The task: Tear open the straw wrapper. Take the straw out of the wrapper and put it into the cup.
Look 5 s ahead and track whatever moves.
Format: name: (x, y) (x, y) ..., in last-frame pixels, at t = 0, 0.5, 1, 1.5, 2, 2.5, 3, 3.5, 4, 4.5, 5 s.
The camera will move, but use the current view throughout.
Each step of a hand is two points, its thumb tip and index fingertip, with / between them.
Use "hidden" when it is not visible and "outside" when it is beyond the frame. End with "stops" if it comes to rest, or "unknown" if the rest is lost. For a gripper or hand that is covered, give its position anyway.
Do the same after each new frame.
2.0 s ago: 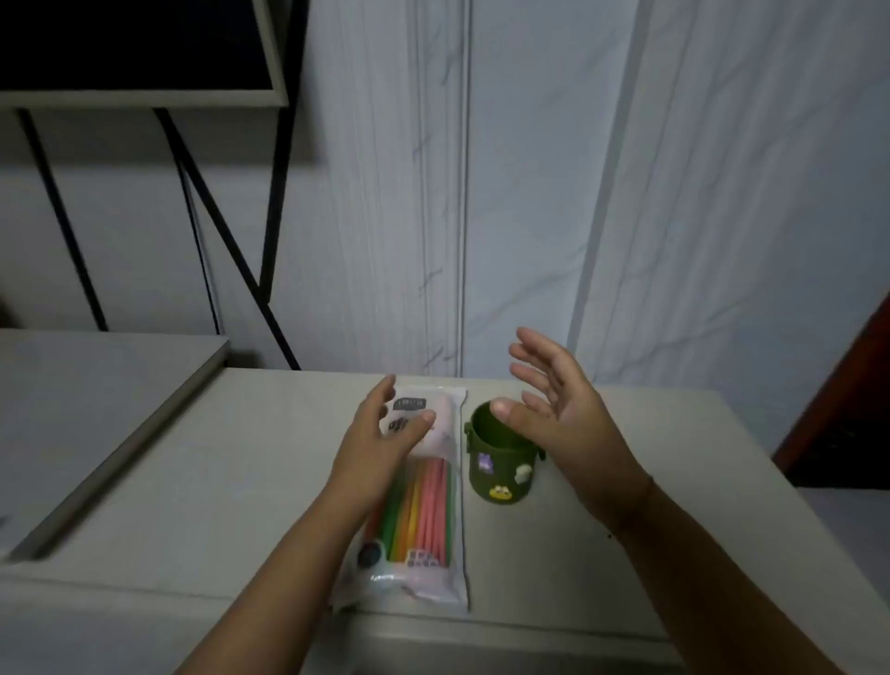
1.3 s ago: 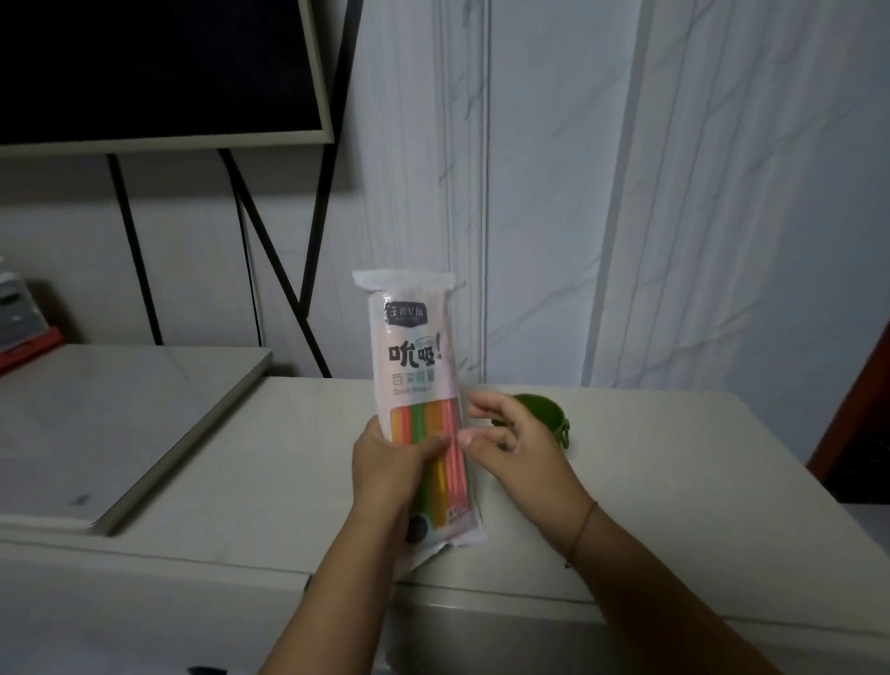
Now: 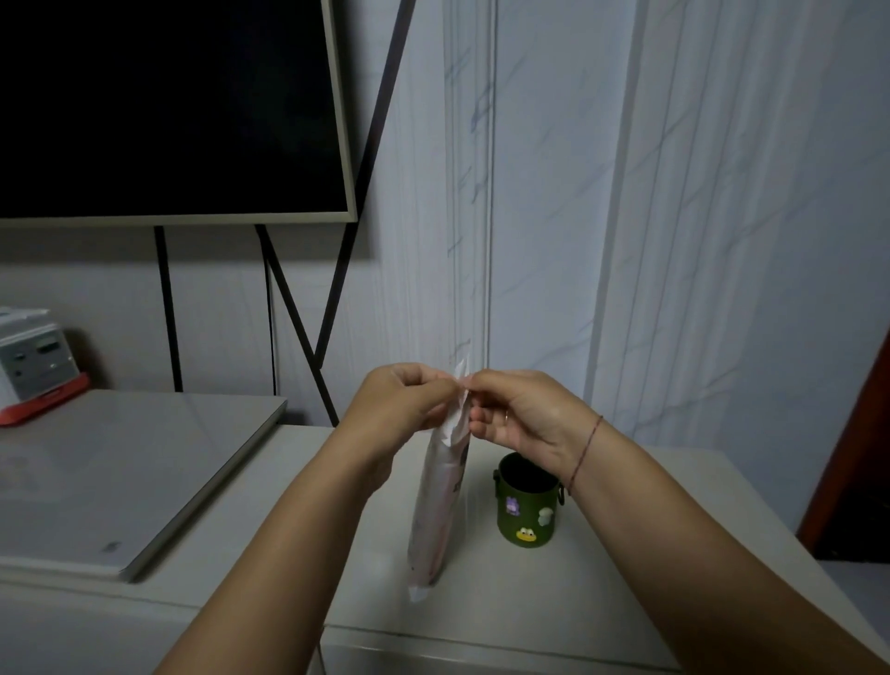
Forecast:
plastic straw package: (441, 484) (448, 485) (450, 478) (459, 437) (457, 448) (435, 415) (416, 457) (421, 471) (383, 482) (365, 486) (378, 491)
orange, yellow and pink straws: hidden hidden hidden hidden hidden hidden hidden (537, 485) (525, 471) (534, 463) (590, 465)
left hand: (457, 388)/(464, 393) (462, 398)/(468, 415) (458, 378)/(448, 403) (484, 419)/(516, 496) (447, 443)/(441, 431) (496, 441)/(465, 400) (470, 453)/(456, 433) (474, 460)/(464, 448) (443, 464)/(424, 448) (424, 457)/(415, 447) (441, 466)/(429, 457)
right hand: (458, 385)/(461, 391) (470, 397)/(472, 408) (508, 391)/(503, 392) (528, 398)/(510, 396) (562, 436)/(543, 433) (558, 446)/(512, 440) (541, 467)/(518, 458) (536, 468)/(532, 461) (566, 455)/(560, 455) (587, 446)/(574, 449) (547, 452)/(539, 449)

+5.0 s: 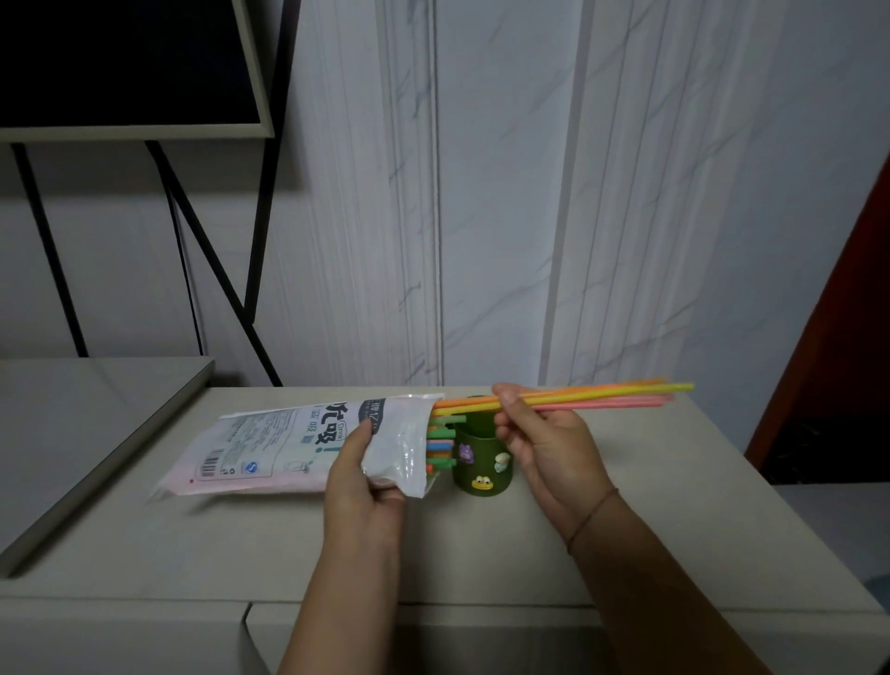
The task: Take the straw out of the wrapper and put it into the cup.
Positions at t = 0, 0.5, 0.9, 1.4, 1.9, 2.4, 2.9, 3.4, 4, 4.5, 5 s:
plastic straw package: (306, 448) (281, 451) (303, 446) (306, 438) (322, 438) (295, 450) (285, 453) (313, 447) (308, 455) (284, 459) (295, 452)
orange, yellow and pink straws: (549, 397) (604, 373) (537, 386) (530, 384) stops
green straws: hidden hidden hidden hidden (464, 434) (453, 417) (479, 408) (477, 418) (525, 400) (622, 380) (549, 395)
purple and pink straws: hidden hidden hidden hidden hidden hidden (437, 410) (454, 416) (443, 419) (425, 416) (437, 419)
left hand: (382, 415)/(369, 407) (356, 415)/(343, 410) (374, 415)/(358, 409) (380, 412)/(367, 405) (399, 418)/(384, 411) (370, 417)/(362, 410) (361, 416)/(354, 411) (386, 418)/(373, 409) (381, 421)/(368, 418) (357, 422)/(351, 418) (368, 419)/(356, 414)
right hand: (501, 391)/(492, 387) (571, 370)/(566, 369) (511, 398)/(512, 391) (520, 409)/(523, 435) (478, 418)/(474, 417) (502, 406)/(496, 401) (526, 388)/(521, 385) (488, 401)/(480, 403) (510, 388)/(499, 385) (575, 369)/(569, 369) (549, 377)/(546, 383)

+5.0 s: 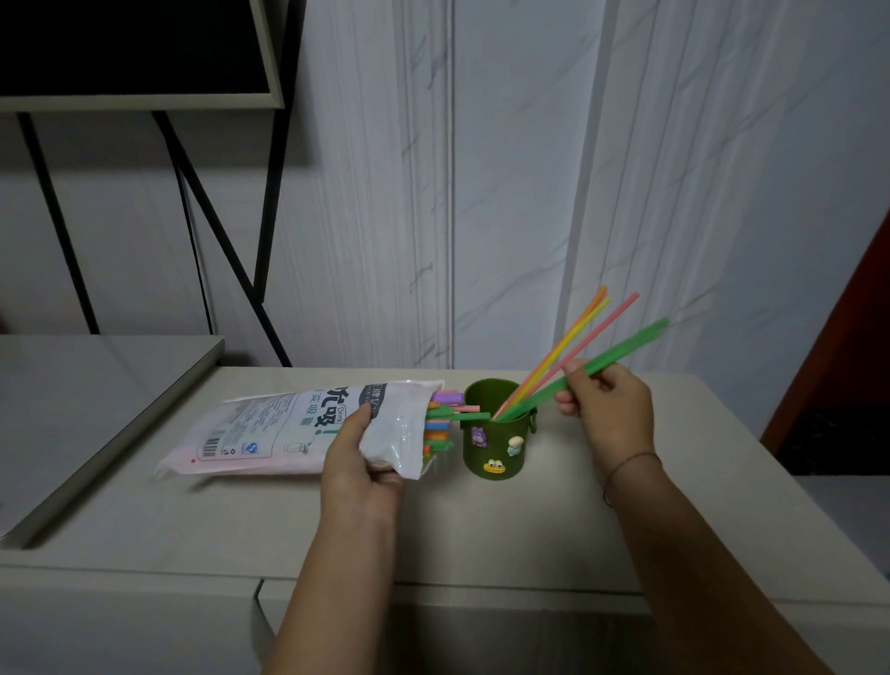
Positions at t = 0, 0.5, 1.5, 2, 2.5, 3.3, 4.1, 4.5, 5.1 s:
plastic straw package: (306, 431) (314, 427) (293, 434) (320, 430) (308, 429) (292, 446) (302, 444) (316, 441) (320, 440)
purple and pink straws: (449, 401) (461, 403) (475, 395) (477, 395) (497, 392) (575, 373) (617, 367) (568, 380) (545, 375)
left hand: (380, 399)/(367, 395) (390, 398)/(377, 389) (367, 398)/(365, 393) (391, 400)/(384, 391) (382, 401)/(376, 391) (370, 407)/(366, 402) (379, 409)/(368, 404) (392, 410)/(380, 403) (396, 408)/(382, 402)
right hand: (566, 360)/(563, 367) (504, 399)/(503, 428) (540, 378)/(529, 378) (500, 382)/(490, 380) (520, 375)/(509, 376) (563, 361)/(555, 368) (587, 363)/(585, 361) (536, 388)/(535, 386) (539, 380)/(538, 391)

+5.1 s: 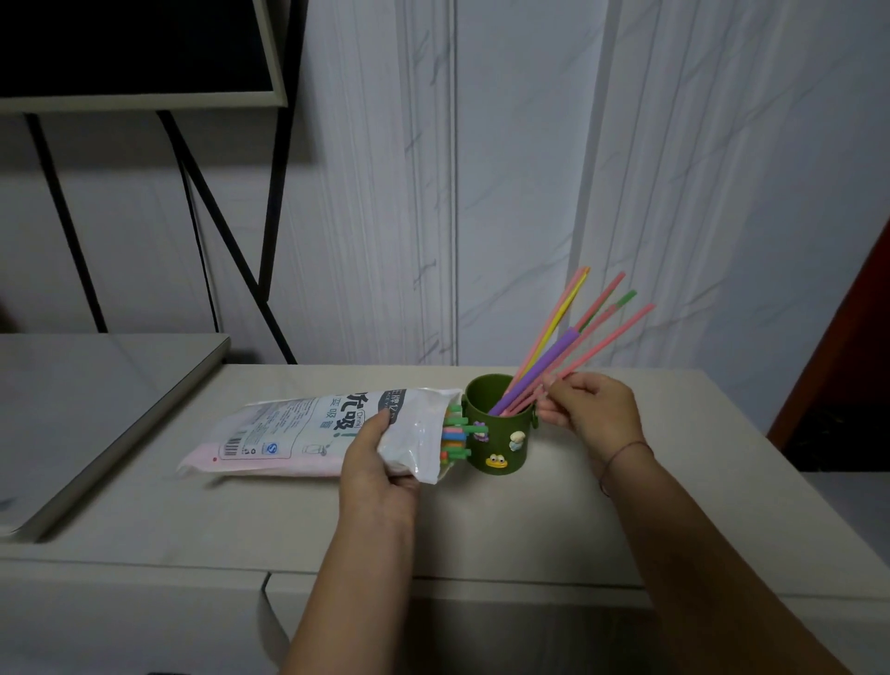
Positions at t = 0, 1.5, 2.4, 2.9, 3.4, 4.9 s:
plastic straw package: (325, 436) (323, 437) (303, 442) (308, 442) (315, 441) (329, 429)
purple and pink straws: (549, 369) (503, 354) stops
green and pink straws: hidden (484, 407) (572, 377) (626, 368) (577, 368) (540, 336)
right hand: (543, 376)/(542, 386) (481, 400)/(472, 391) (589, 355)/(579, 360) (614, 354)/(611, 355) (550, 366)/(546, 370) (462, 425)/(458, 419)

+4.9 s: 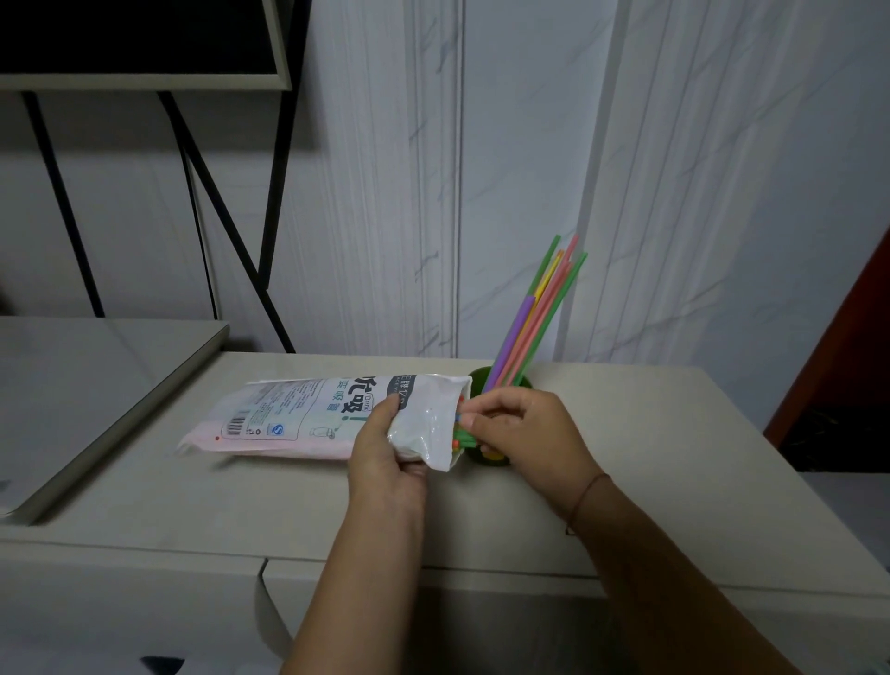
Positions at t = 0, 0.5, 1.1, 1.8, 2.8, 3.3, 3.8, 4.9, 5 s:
plastic straw package: (328, 418) (322, 421) (293, 426) (294, 431) (317, 431) (332, 419) (334, 419) (311, 421) (302, 423)
blue and orange straws: (460, 419) (469, 412) (473, 397) (563, 371) (575, 342) (541, 344) (552, 347) stops
green and orange straws: hidden hidden hidden hidden hidden hidden (470, 431) (474, 404) (479, 397)
left hand: (406, 389)/(396, 385) (403, 393)/(388, 391) (375, 393)/(368, 390) (374, 395)/(365, 392) (395, 399)/(382, 398) (406, 389)/(395, 388) (414, 391)/(402, 390) (390, 390)/(377, 385) (383, 387)/(375, 382)
right hand: (463, 416)/(459, 410) (479, 400)/(471, 398) (536, 376)/(530, 375) (577, 351)/(567, 356) (552, 340)/(546, 342) (523, 360)/(530, 367) (480, 403)/(486, 408) (514, 389)/(509, 380) (530, 383)/(523, 369)

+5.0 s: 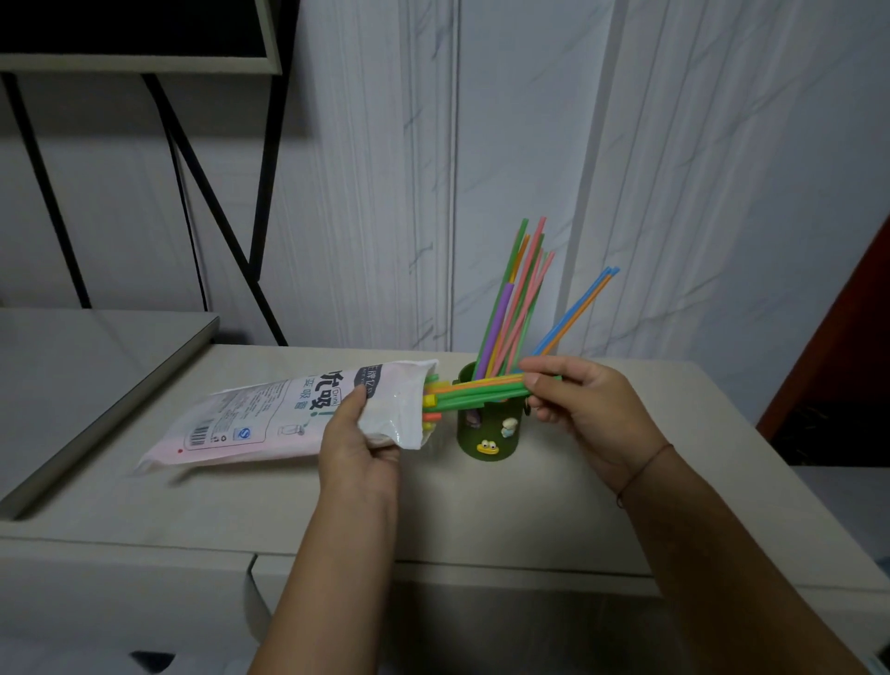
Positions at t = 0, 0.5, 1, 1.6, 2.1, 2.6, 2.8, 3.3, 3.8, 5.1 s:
plastic straw package: (292, 416) (319, 410) (297, 420) (289, 421) (273, 427) (293, 425) (293, 425) (275, 429) (294, 423) (307, 408)
green and orange straws: (473, 391) (468, 394) (463, 390) (490, 379) (540, 367) (538, 366) (541, 363) (626, 347) (573, 340) (562, 348)
left hand: (375, 381)/(367, 375) (401, 380)/(391, 374) (380, 385)/(368, 378) (373, 385)/(365, 376) (356, 383)/(349, 381) (382, 389)/(370, 385) (382, 390)/(369, 384) (363, 387)/(358, 388) (374, 387)/(369, 387) (393, 382)/(374, 380)
right hand: (524, 376)/(518, 363) (494, 381)/(490, 370) (525, 366)/(520, 360) (539, 351)/(534, 348) (568, 339)/(556, 345) (536, 345)/(531, 351) (535, 345)/(531, 350) (625, 328)/(627, 337) (546, 341)/(543, 346) (519, 363)/(517, 400)

